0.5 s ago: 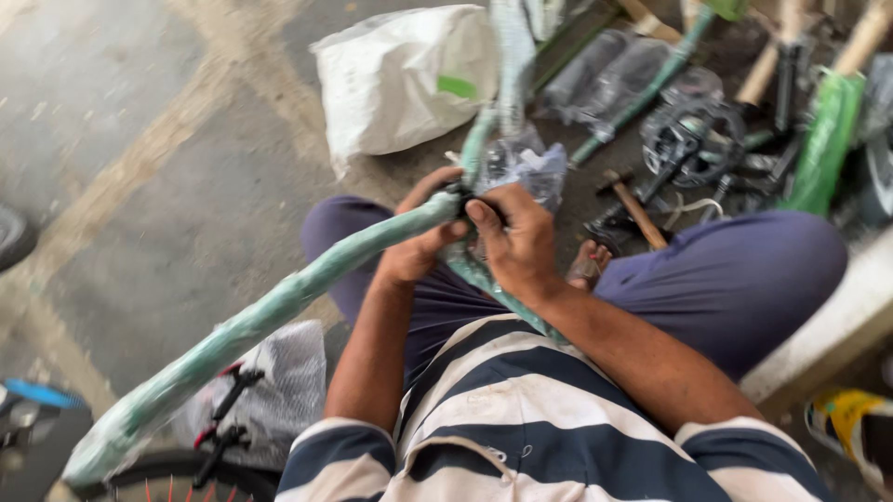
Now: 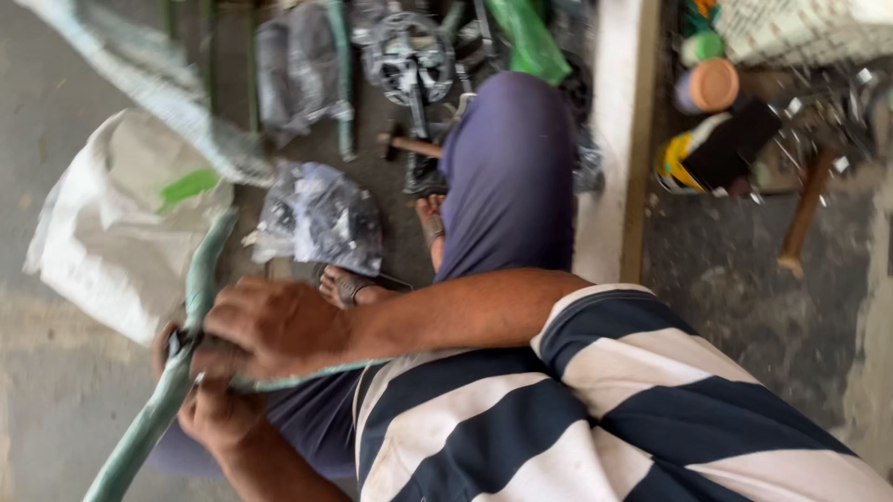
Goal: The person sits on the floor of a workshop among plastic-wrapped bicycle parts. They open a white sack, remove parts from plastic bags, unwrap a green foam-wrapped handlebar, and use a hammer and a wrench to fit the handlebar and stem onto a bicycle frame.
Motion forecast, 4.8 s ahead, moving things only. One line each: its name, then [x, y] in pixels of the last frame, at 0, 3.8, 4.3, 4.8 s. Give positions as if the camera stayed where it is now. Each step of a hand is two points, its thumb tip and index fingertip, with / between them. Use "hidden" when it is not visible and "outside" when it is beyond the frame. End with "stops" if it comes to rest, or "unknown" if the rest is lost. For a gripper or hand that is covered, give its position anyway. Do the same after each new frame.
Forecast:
green foam-wrapped handlebar with stem: [186, 342] [138, 264] [155, 283] [205, 269]
left hand: [219, 364]/[184, 337] [158, 257]/[151, 250] [182, 272]/[171, 265] [226, 271]/[217, 262]

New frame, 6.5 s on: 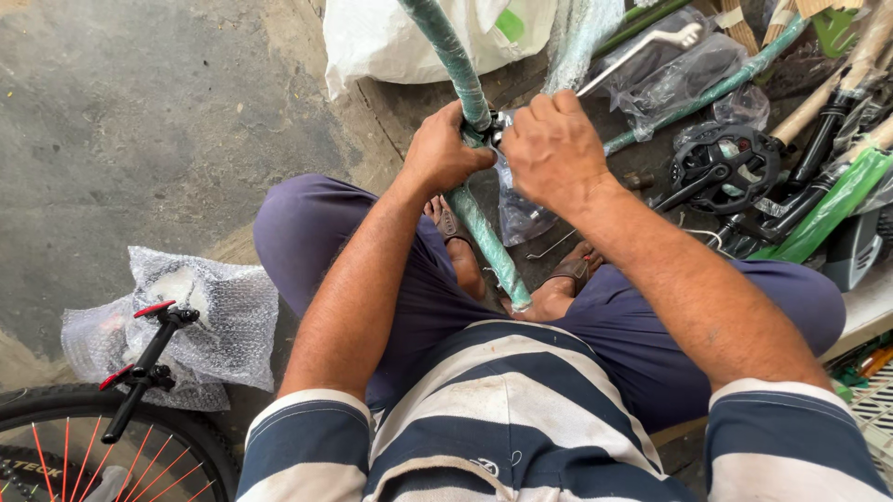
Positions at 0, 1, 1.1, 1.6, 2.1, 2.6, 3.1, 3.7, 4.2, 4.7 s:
green foam-wrapped handlebar with stem: [480, 125] [477, 129] [474, 121] [473, 122] [475, 126] [476, 125] [477, 121] [478, 123] [480, 125] [496, 135]
silver offset ring wrench: [593, 84] [524, 187] [545, 166] [522, 184] [596, 105] [599, 97] [523, 176] [514, 175] [608, 113] [602, 162]
left hand: [489, 156]/[483, 113] [485, 159]/[480, 114] [484, 157]/[480, 114] [479, 153]/[473, 112] [483, 153]/[477, 109] [485, 151]/[479, 107] [486, 148]/[478, 108] [486, 150]/[479, 110] [489, 157]/[484, 113] [510, 161]/[494, 121]
right hand: [515, 146]/[528, 145] [496, 157]/[497, 162] [507, 159]/[515, 160] [490, 148]/[492, 159] [509, 155]/[523, 154] [508, 154]/[532, 152] [498, 150]/[500, 159] [497, 152]/[504, 159] [509, 157]/[536, 156] [588, 163]/[596, 154]

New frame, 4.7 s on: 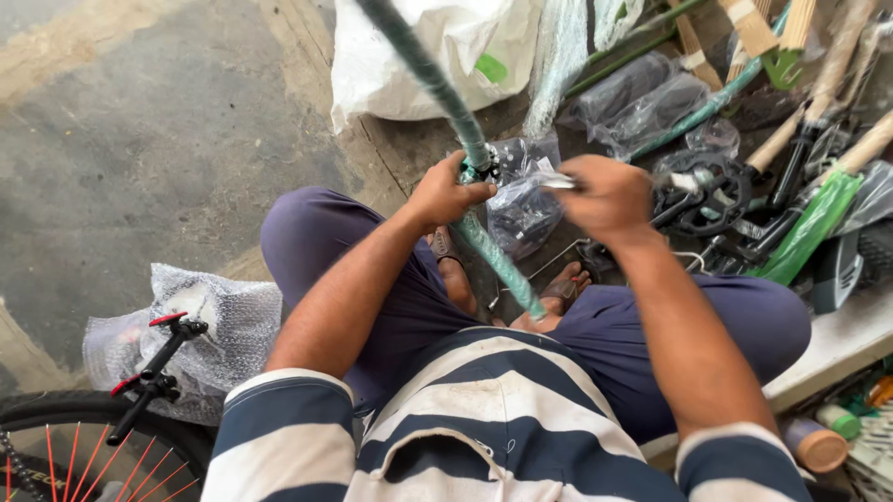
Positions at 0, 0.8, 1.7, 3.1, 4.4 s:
green foam-wrapped handlebar with stem: [480, 163] [454, 148] [451, 144] [452, 174] [438, 171]
silver offset ring wrench: [572, 184] [649, 229] [644, 222] [569, 211] [475, 232]
left hand: [492, 186]/[478, 151] [464, 164]/[413, 106] [469, 158]/[437, 147] [457, 207]/[451, 175] [439, 195]/[436, 172]
right hand: [560, 185]/[566, 177] [589, 235]/[593, 216] [589, 227]/[595, 202] [491, 223]/[500, 219] [464, 229]/[464, 221]

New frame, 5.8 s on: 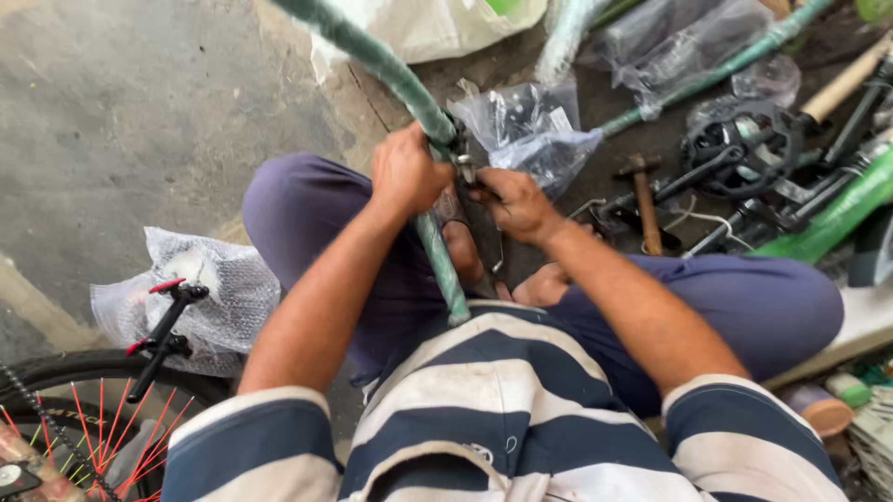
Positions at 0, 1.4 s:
silver offset ring wrench: [481, 192] [535, 183]
left hand: [450, 164]/[444, 133] [450, 178]/[454, 150]
right hand: [472, 197]/[478, 183] [559, 203]/[576, 200]

